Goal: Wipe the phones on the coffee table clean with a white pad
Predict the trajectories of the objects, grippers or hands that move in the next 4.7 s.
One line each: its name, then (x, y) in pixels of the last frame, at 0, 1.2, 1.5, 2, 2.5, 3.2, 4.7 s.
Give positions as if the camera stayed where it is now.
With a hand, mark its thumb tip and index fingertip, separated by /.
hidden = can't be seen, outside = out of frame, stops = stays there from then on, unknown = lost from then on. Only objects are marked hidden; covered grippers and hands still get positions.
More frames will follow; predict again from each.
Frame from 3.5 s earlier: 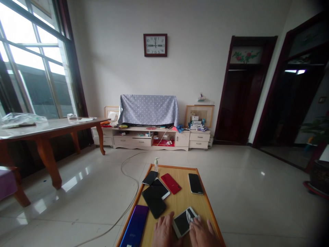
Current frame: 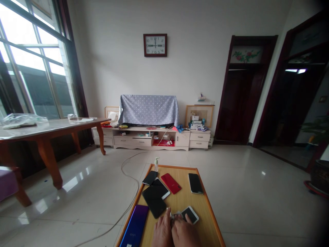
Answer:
small white phone: (186, 218) (186, 221) (185, 221) (185, 221) (183, 222) (186, 219) (196, 181)
white cleaning pad: (175, 217) (177, 227) (180, 224) (171, 223) (184, 205) (201, 221) (214, 216)
left hand: (176, 231)/(170, 210) (173, 238)/(170, 214) (177, 240)/(169, 214) (173, 236)/(165, 210) (179, 238)/(171, 210) (185, 236)/(180, 213) (212, 185)/(204, 191)
right hand: (176, 225)/(169, 220) (179, 240)/(173, 232) (182, 238)/(176, 235) (174, 234)/(169, 226) (188, 219)/(184, 210) (212, 232)/(207, 234) (220, 226)/(214, 225)

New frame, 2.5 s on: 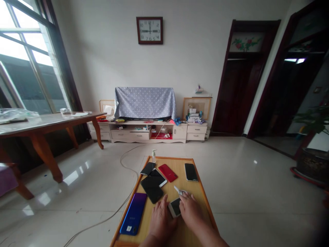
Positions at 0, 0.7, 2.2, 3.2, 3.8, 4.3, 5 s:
small white phone: (178, 206) (180, 203) (189, 170) stops
red phone: (168, 173) (168, 173) (168, 173) (168, 173) (168, 173) (172, 174) (183, 199)
white cleaning pad: (178, 191) (194, 203) (206, 199) hidden (205, 199) (203, 201) (200, 202)
left hand: (173, 218)/(167, 196) (179, 216)/(174, 197) (205, 173)/(198, 178) (206, 171)/(194, 169) (199, 169)/(191, 168) (192, 184)/(185, 177) (189, 216)/(192, 214)
right hand: (182, 202)/(178, 195) (203, 212)/(198, 214) (210, 207)/(206, 207) unknown

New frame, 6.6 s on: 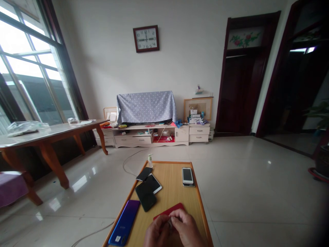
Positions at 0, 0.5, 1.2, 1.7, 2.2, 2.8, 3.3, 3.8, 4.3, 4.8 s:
red phone: (170, 213) (168, 220) (164, 221) (164, 220) (161, 220) (160, 219) (161, 219) (161, 219) (156, 222) (157, 221)
white cleaning pad: (170, 222) (174, 214) (165, 216) (155, 226) (156, 223) (152, 222) (149, 221) (146, 219) (163, 207) (161, 212)
left hand: (171, 224)/(174, 223) (157, 236)/(156, 217) (154, 239)/(155, 217) (148, 240)/(150, 217) (144, 242)/(147, 217) (143, 241)/(146, 216) (143, 238)/(145, 214) (143, 234)/(142, 211) (146, 237)/(145, 213) (147, 237)/(146, 214)
right hand: (171, 216)/(170, 220) (178, 212)/(178, 216) (171, 218)/(168, 216) (159, 232)/(158, 222) (151, 235)/(152, 224) (152, 228)/(152, 220) (146, 229)/(146, 221) (144, 227)/(142, 220) (158, 217)/(161, 208) (156, 223)/(159, 214)

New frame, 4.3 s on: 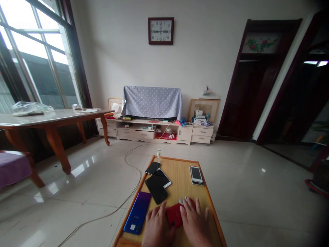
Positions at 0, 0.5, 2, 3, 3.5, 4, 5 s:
white cleaning pad: (184, 201) (183, 205) (175, 218) (175, 217) (181, 202) (183, 202) (181, 211)
left hand: (170, 227)/(166, 204) (171, 227)/(167, 206) (172, 229)/(170, 210) (170, 228)/(168, 208) stops
right hand: (180, 210)/(181, 201) (180, 215)/(179, 207) (174, 229)/(170, 221) (172, 226)/(170, 220) (180, 208)/(178, 203) (183, 208)/(180, 203) (181, 223)/(178, 213)

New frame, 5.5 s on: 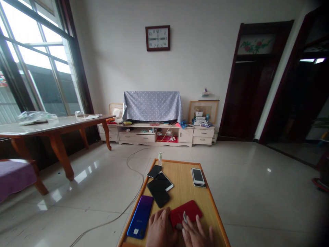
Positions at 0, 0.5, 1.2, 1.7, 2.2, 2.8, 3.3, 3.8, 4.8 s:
white cleaning pad: (184, 218) (185, 217) (188, 209) (185, 206) (176, 207) (191, 202) (196, 216) (183, 219) (172, 208)
right hand: (183, 230)/(181, 221) (185, 228)/(183, 220) (187, 218)/(185, 212) (185, 214)/(183, 208) (176, 213)/(172, 210) (192, 212)/(191, 202) (195, 230)/(194, 217) (184, 236)/(180, 223) (175, 217)/(168, 210)

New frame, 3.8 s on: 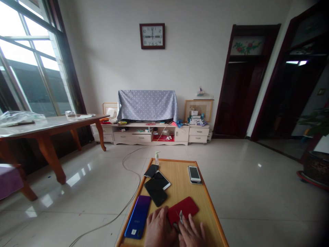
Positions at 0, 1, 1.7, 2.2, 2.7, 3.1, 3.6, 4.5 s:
white cleaning pad: (181, 217) (170, 206) (178, 211) (188, 203) (181, 205) (180, 208) (184, 209) (183, 203)
right hand: (182, 233)/(177, 221) (173, 215)/(166, 209) (178, 223)/(176, 212) (188, 213)/(186, 203) (182, 213)/(179, 205) (179, 219)/(177, 210) (183, 219)/(181, 210) (184, 211)/(182, 203)

